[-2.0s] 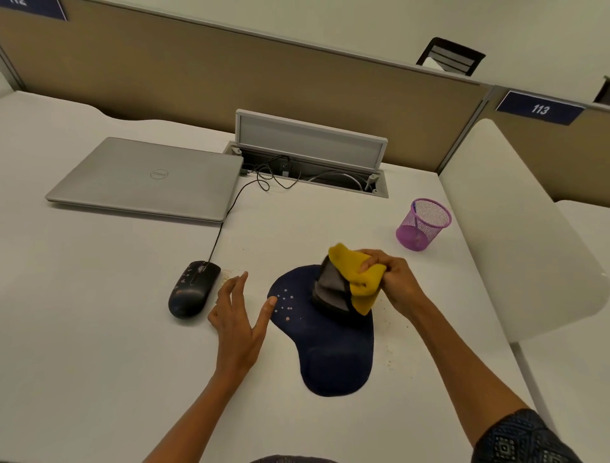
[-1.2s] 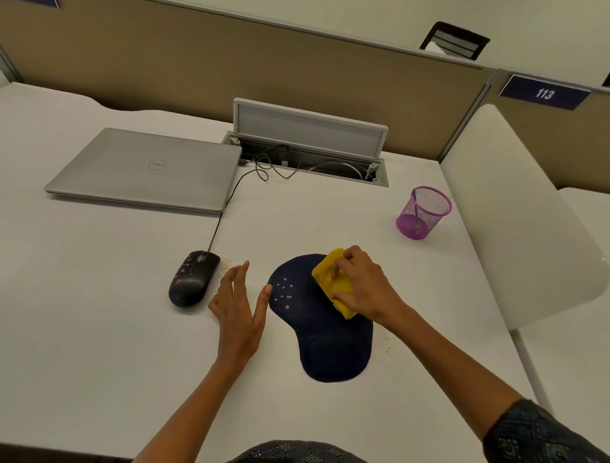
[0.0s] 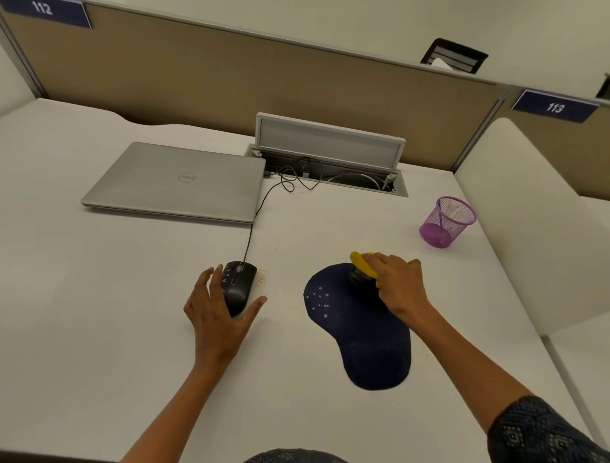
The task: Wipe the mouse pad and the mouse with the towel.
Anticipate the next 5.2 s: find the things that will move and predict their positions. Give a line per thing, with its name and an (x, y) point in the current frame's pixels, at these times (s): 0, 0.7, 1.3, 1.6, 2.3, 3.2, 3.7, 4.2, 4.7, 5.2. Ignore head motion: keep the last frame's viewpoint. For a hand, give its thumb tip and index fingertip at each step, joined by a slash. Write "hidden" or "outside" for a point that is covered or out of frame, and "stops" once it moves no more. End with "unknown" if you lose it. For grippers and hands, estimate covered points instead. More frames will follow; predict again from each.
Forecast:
yellow and grey towel: (366, 269) (258, 242) (234, 254) (232, 250) (234, 254) (242, 243) (251, 242) (243, 247) (248, 248) (238, 247)
black wired mouse: (237, 286) (226, 283) (221, 283) stops
left hand: (264, 300)/(219, 268) (243, 299)/(205, 276) (242, 294)/(196, 273) (245, 296)/(196, 272) (243, 292)/(197, 271) (240, 292)/(197, 271) (240, 292)/(198, 272) (241, 293)/(199, 271) (240, 293)/(196, 273) (246, 292)/(190, 270)
right hand: (379, 276)/(362, 247) (257, 244)/(244, 221) (243, 249)/(216, 241) (245, 257)/(220, 246) (253, 267)/(227, 249) (255, 261)/(232, 246) (262, 237)/(236, 224) (260, 262)/(237, 245) (265, 261)/(239, 246) (250, 250)/(224, 235)

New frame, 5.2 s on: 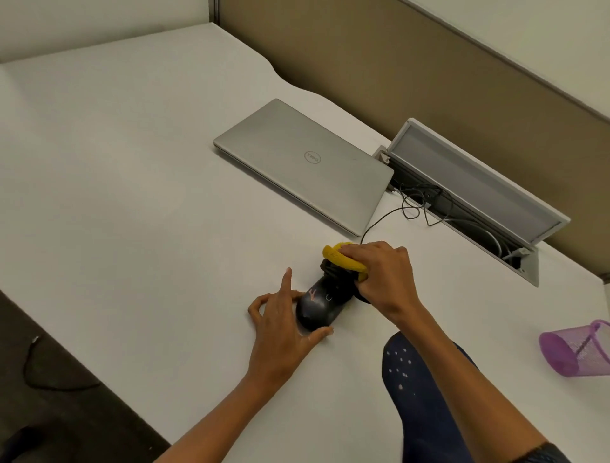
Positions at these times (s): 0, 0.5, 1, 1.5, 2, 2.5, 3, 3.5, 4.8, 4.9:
yellow and grey towel: (344, 265) (344, 273) (355, 269) (335, 281) (343, 278) (317, 301) (383, 258) (353, 277) (342, 304) (330, 313)
black wired mouse: (322, 303) (324, 305) (324, 304) (316, 309) (320, 308) (319, 320) (323, 304) (321, 306) (336, 306) (341, 300)
left hand: (338, 324)/(292, 270) (333, 325)/(289, 271) (333, 324)/(293, 272) (334, 322)/(295, 271) (333, 323)/(289, 272) (334, 327)/(279, 268) (337, 326)/(286, 269) (337, 327)/(294, 273) (314, 318)/(293, 272) (306, 320)/(291, 273)
right hand: (354, 273)/(336, 245) (358, 290)/(339, 263) (354, 281)/(348, 253) (338, 289)/(327, 270) (347, 285)/(332, 265) (328, 296)/(302, 287) (375, 265)/(376, 243) (346, 299)/(349, 253) (347, 315)/(340, 285) (346, 323)/(329, 290)

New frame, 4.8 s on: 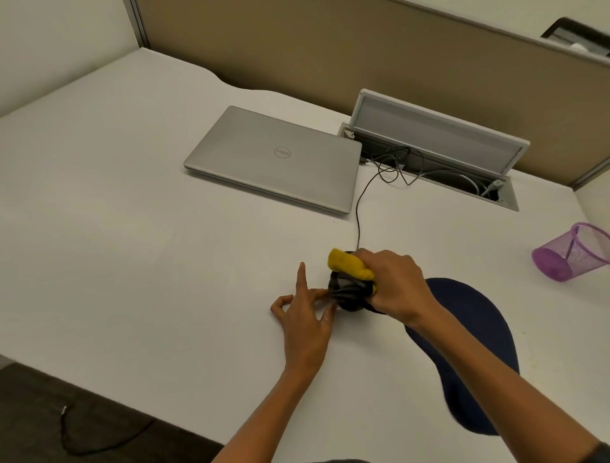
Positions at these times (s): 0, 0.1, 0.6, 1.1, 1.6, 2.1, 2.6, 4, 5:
yellow and grey towel: (352, 278) (344, 289) (351, 315) (367, 285) (392, 306) (374, 283) (511, 287) (436, 313) (432, 310)
left hand: (331, 299)/(299, 264) (324, 303)/(297, 265) (311, 297)/(291, 264) (334, 302)/(299, 265) (334, 299)/(311, 267) (359, 307)/(316, 264) (405, 347)/(397, 320) (494, 416)/(479, 378) (496, 418)/(480, 376)
right hand: (360, 287)/(345, 261) (360, 294)/(336, 269) (349, 335)/(345, 299) (364, 308)/(361, 272) (395, 320)/(382, 286) (373, 302)/(361, 271) (510, 300)/(517, 267) (459, 354)/(429, 326) (461, 349)/(426, 328)

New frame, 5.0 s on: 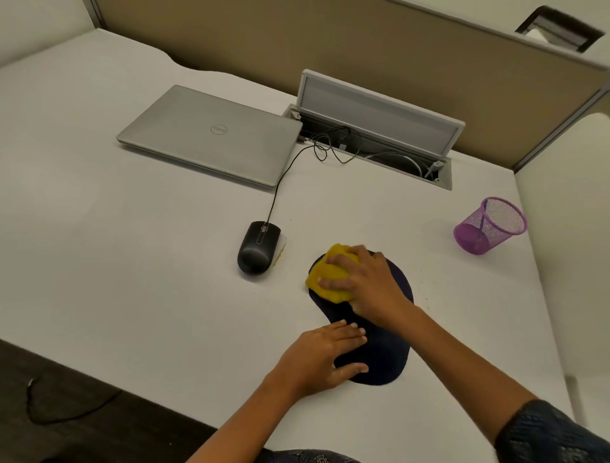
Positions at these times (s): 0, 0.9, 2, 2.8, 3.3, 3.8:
yellow and grey towel: (335, 274) (342, 264) (355, 275) (353, 297) (357, 282) (356, 270)
right hand: (358, 309)/(326, 290) (338, 281)/(310, 261) (352, 294)/(328, 264) (359, 347)/(332, 310) (369, 332)/(339, 299) (355, 299)/(335, 269)

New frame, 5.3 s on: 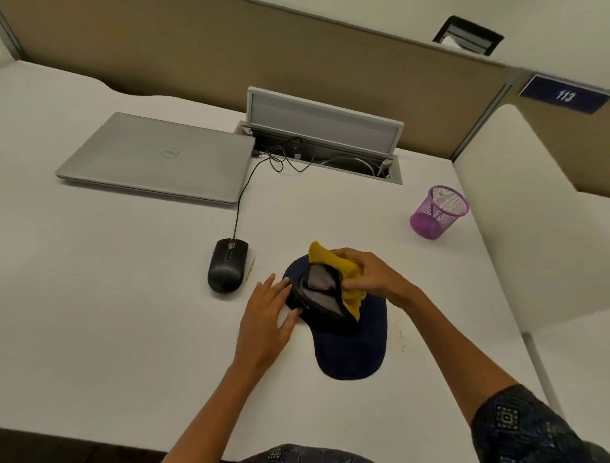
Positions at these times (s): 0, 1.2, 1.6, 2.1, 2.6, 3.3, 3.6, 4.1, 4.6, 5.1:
yellow and grey towel: (330, 284) (347, 327) (301, 275) (333, 276) (363, 285) (361, 278) (372, 257) (369, 248) (366, 249) (353, 246)
left hand: (298, 305)/(290, 283) (312, 307)/(293, 283) (316, 307)/(296, 291) (309, 309)/(292, 281) (309, 308)/(294, 284) (295, 299)/(293, 289) (293, 303)/(293, 292) (294, 298)/(293, 288) (295, 293)/(290, 271) (305, 296)/(288, 287)
right hand: (338, 284)/(323, 255) (364, 338)/(332, 307) (320, 289)/(313, 260) (351, 284)/(352, 260) (369, 297)/(372, 278) (358, 300)/(357, 280) (384, 269)/(389, 251) (375, 262)/(385, 246) (372, 262)/(382, 245) (357, 260)/(367, 246)

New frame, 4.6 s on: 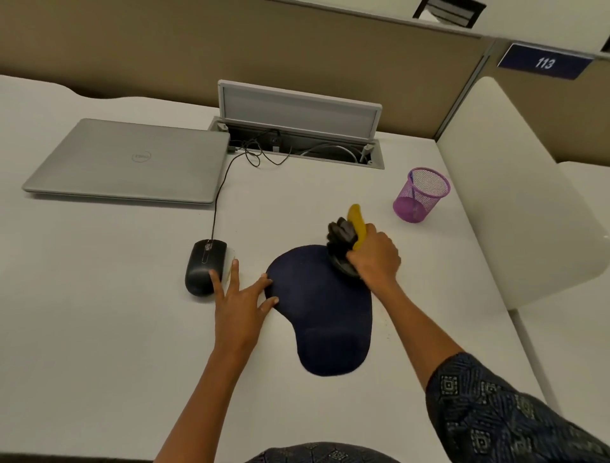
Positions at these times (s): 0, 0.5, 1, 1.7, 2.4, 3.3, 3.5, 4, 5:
yellow and grey towel: (346, 240) (333, 237) (320, 252) (343, 314) (372, 326) (398, 291) (396, 285) (434, 241) (428, 237)
left hand: (274, 291)/(269, 269) (284, 293)/(269, 284) (291, 301)/(268, 272) (287, 295)/(267, 270) (287, 291)/(267, 274) (305, 271)/(298, 260) (380, 252)/(375, 230) (416, 199)/(419, 205) (378, 243)/(399, 233)
right hand: (353, 252)/(362, 233) (338, 251)/(348, 236) (327, 266)/(329, 223) (361, 308)/(335, 308) (386, 326)/(368, 322) (410, 302)/(391, 265) (404, 295)/(388, 241) (489, 249)/(432, 234) (454, 268)/(450, 225)

